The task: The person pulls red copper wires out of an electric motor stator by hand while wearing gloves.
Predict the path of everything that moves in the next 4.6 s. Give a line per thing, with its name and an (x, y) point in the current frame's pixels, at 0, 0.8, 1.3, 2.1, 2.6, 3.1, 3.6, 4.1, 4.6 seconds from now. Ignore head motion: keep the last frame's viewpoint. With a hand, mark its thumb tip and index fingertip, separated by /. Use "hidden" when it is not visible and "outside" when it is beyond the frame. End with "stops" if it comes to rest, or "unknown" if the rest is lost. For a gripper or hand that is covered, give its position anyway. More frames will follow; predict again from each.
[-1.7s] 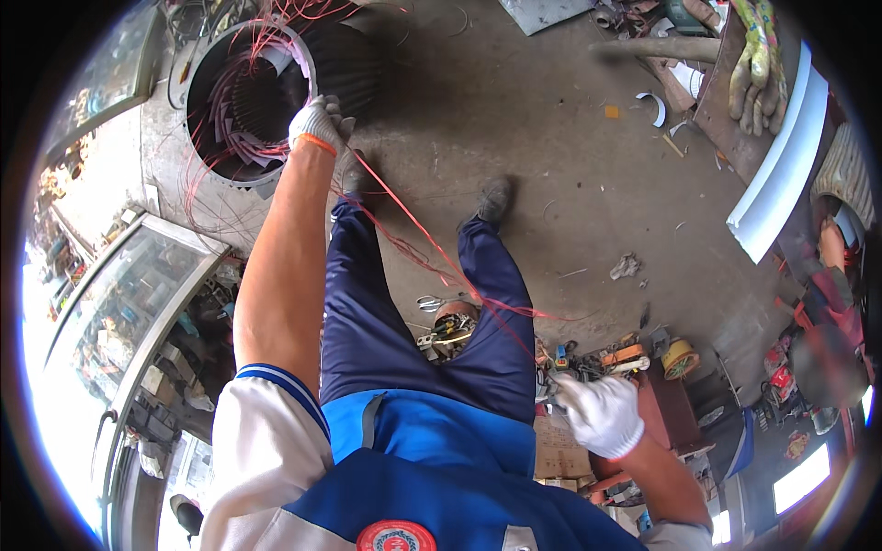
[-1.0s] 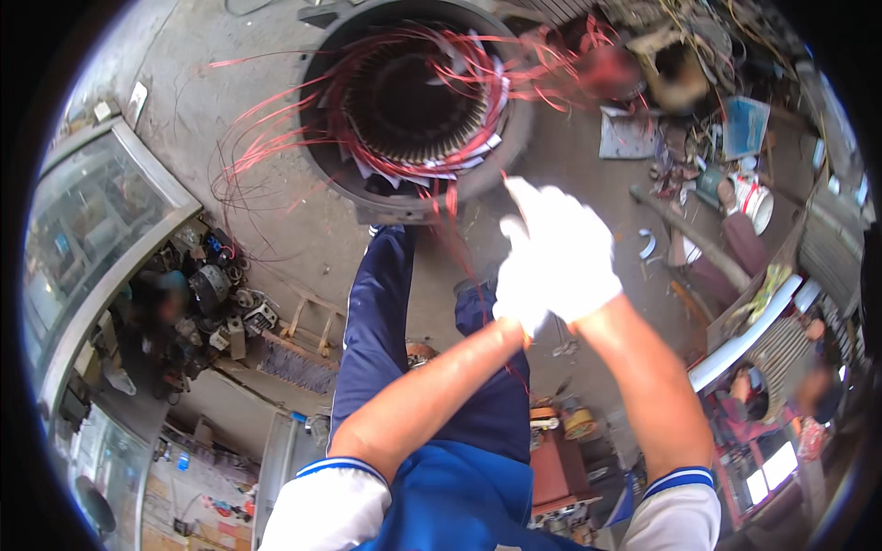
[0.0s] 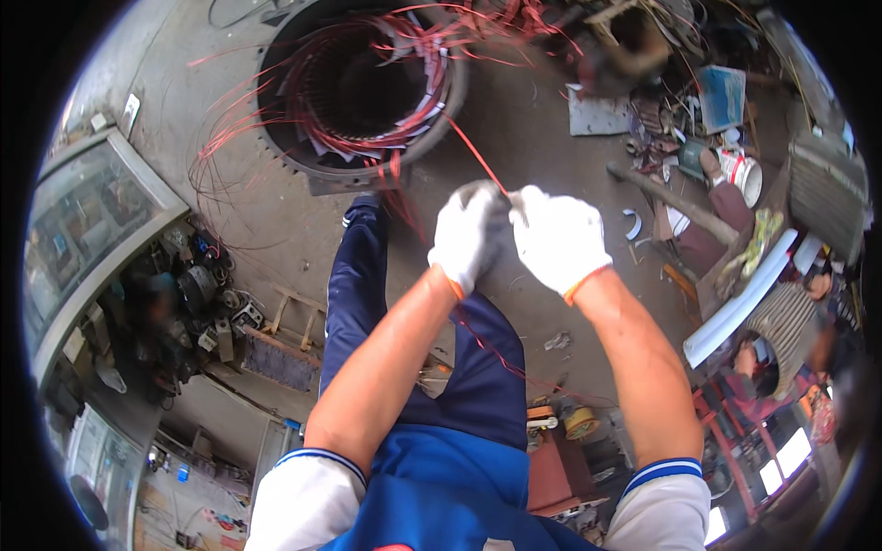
bunch of red copper wire leads: (485, 168) (458, 155) (399, 178) (447, 204) (493, 307) (480, 273) (445, 202) (439, 194) (511, 189)
left hand: (491, 187)/(489, 186) (515, 163)/(510, 177) (402, 181)/(396, 164) (445, 228)/(419, 205) (506, 366)/(524, 374) (486, 313)/(501, 307) (458, 222)/(470, 217) (448, 232)/(458, 224) (473, 260)/(466, 231)
right hand: (518, 214)/(523, 207) (584, 421)/(588, 414) (409, 132)/(424, 131) (438, 144)/(431, 155) (478, 190)/(463, 195) (519, 337)/(511, 323) (612, 455)/(617, 440) (410, 139)/(430, 117) (427, 123)/(440, 128)

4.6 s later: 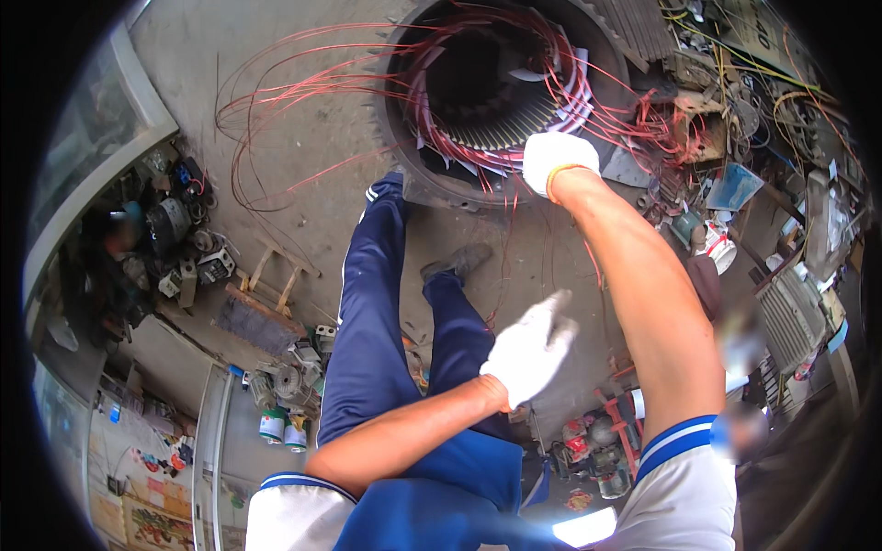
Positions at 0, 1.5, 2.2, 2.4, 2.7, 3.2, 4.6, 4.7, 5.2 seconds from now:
bunch of red copper wire leads: (593, 262) (532, 252) (583, 275) (577, 273) (569, 267) (573, 318) (518, 223) (519, 220) (543, 207)
left hand: (571, 330)/(558, 293) (544, 267)/(547, 265) (599, 324)/(593, 317) (598, 338)/(588, 322) (550, 339)/(550, 332) (567, 250)/(571, 252) (523, 238)/(518, 238) (518, 241)/(513, 239) (500, 178)/(510, 155)
right hand: (542, 163)/(544, 168) (626, 423)/(635, 406) (539, 163)/(541, 166) (531, 170)/(532, 171) (546, 179)/(546, 178) (581, 391)/(588, 386) (507, 158)/(511, 166) (510, 154)/(513, 160) (514, 156)/(513, 157)

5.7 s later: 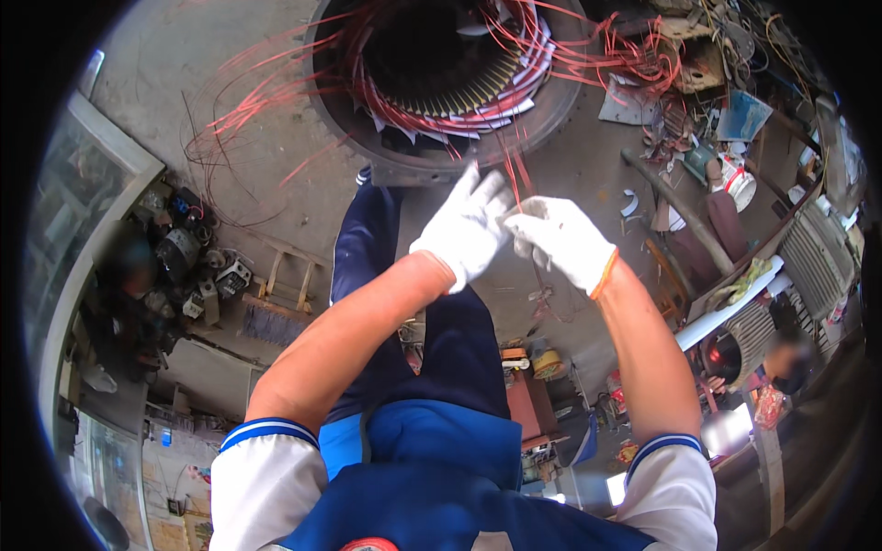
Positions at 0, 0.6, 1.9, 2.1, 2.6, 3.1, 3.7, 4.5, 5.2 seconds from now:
bunch of red copper wire leads: (518, 196) (504, 278) (466, 323) (464, 310) (477, 292) (485, 317) (507, 286) (488, 204) (535, 193)
left hand: (499, 230)/(512, 206) (505, 376)/(507, 354) (459, 365)/(468, 357) (462, 364)/(464, 357) (476, 365)/(478, 357) (489, 378)/(494, 363) (502, 348)/(492, 321) (504, 228)/(506, 224) (566, 268)/(543, 232)
right hand: (508, 222)/(507, 228) (509, 302)/(493, 305) (472, 271)/(472, 262) (479, 274)/(488, 249) (492, 299)/(479, 296) (492, 261)/(514, 228) (518, 346)/(520, 334) (603, 372)/(611, 358) (484, 123)/(488, 125)

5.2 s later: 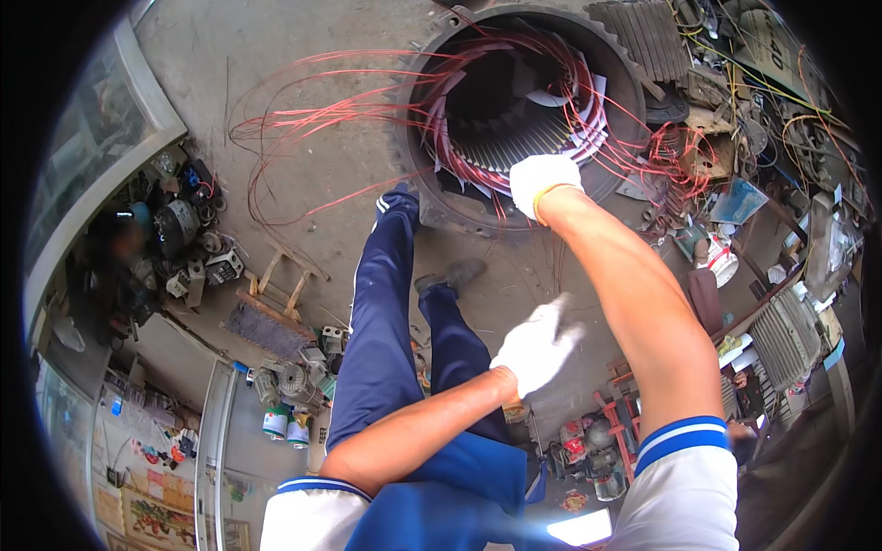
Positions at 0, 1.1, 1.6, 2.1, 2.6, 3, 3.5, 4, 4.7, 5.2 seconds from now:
bunch of red copper wire leads: (555, 259) (514, 326) (538, 271) (574, 284) (582, 290) (568, 316) (548, 280) (539, 252) (520, 221) (540, 244)
left hand: (575, 331)/(558, 296) (533, 246)/(542, 252) (551, 289)/(552, 284) (584, 318)/(579, 306) (554, 326)/(547, 309) (545, 293)/(544, 285) (562, 280)/(568, 284) (553, 281)/(532, 265) (516, 257)/(513, 255) (553, 257)/(537, 251)
right hand: (526, 188)/(526, 189) (513, 476)/(515, 468) (592, 382)/(602, 356) (529, 185)/(540, 188) (534, 184)/(547, 186) (576, 357)/(576, 348) (564, 458)/(568, 452) (521, 421)/(526, 412) (528, 223)/(528, 215) (527, 197)/(528, 204)

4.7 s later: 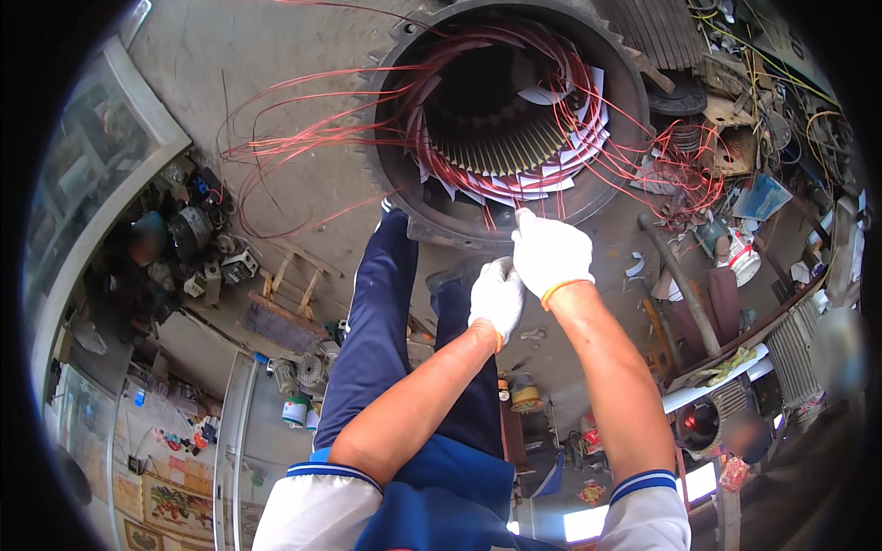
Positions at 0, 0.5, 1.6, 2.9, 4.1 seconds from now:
bunch of red copper wire leads: (518, 227) (538, 252) (481, 271) (548, 306) (482, 383)
left hand: (515, 264)/(514, 260) (552, 265)/(537, 256) (508, 293)/(515, 295) (546, 389)/(545, 375) (504, 260)/(512, 280)
right hand: (524, 232)/(525, 222) (522, 203)/(525, 210) (468, 377)/(475, 374) (507, 196)/(517, 205) (471, 460)/(482, 454)

